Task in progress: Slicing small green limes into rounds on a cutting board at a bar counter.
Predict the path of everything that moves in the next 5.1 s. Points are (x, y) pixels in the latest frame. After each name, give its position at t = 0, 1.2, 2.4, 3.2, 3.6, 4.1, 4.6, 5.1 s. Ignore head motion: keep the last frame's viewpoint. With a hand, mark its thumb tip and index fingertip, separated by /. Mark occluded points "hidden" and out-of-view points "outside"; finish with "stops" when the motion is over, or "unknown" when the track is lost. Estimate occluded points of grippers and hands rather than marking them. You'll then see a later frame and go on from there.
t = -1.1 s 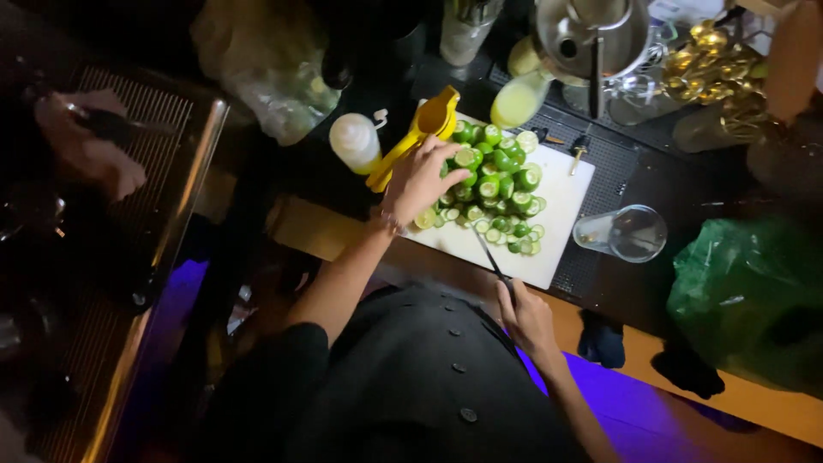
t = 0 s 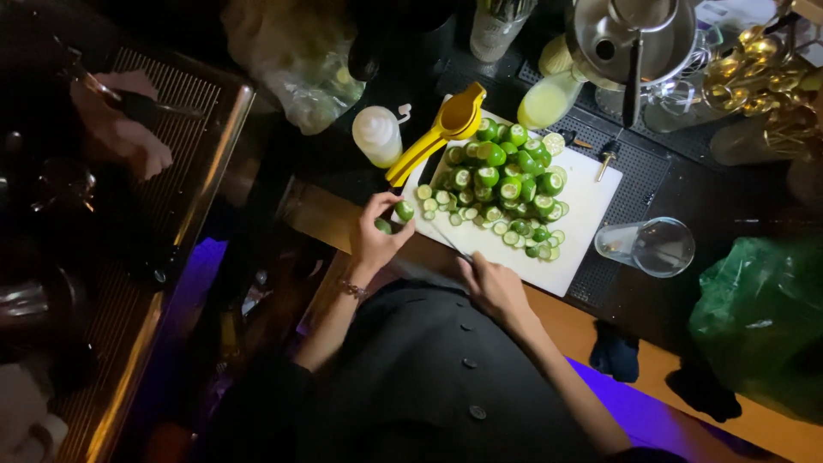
black-handled knife: (457, 250) (507, 279) (439, 224) (454, 236) (444, 229) (441, 226) stops
left hand: (420, 222)/(408, 202) (503, 195)/(498, 166) (414, 220)/(407, 205) (417, 220)/(405, 203) (417, 216)/(407, 199) (413, 219)/(405, 205) (411, 218)/(401, 207) (405, 216)/(396, 201)
right hand: (467, 262)/(478, 267) (510, 303)/(516, 308) (446, 242)/(459, 244) (455, 251)/(469, 256) (451, 244)/(460, 250) (444, 244)/(458, 246) stops

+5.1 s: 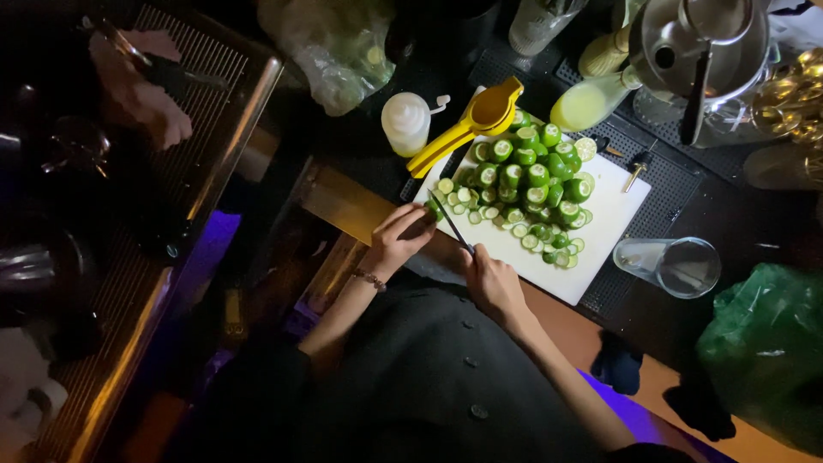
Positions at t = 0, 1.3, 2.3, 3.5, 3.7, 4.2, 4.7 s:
black-handled knife: (459, 235) (480, 259) (496, 278) (469, 260) (466, 258) (536, 308) (751, 438)
cut lime half: hidden (458, 215) (458, 215) (429, 225) (429, 224) (465, 232) (515, 230)
left hand: (430, 224)/(423, 209) (428, 215)/(425, 198) (504, 173)/(496, 149) (425, 238)/(415, 219) (422, 237)/(422, 214) (470, 241)/(461, 219) (576, 223)/(571, 203)
right hand: (465, 256)/(477, 259) (485, 278)/(497, 284) (501, 302)/(511, 307) (477, 277)/(490, 282) (474, 278)/(490, 280) (540, 341)/(542, 338) (753, 450)/(736, 451)

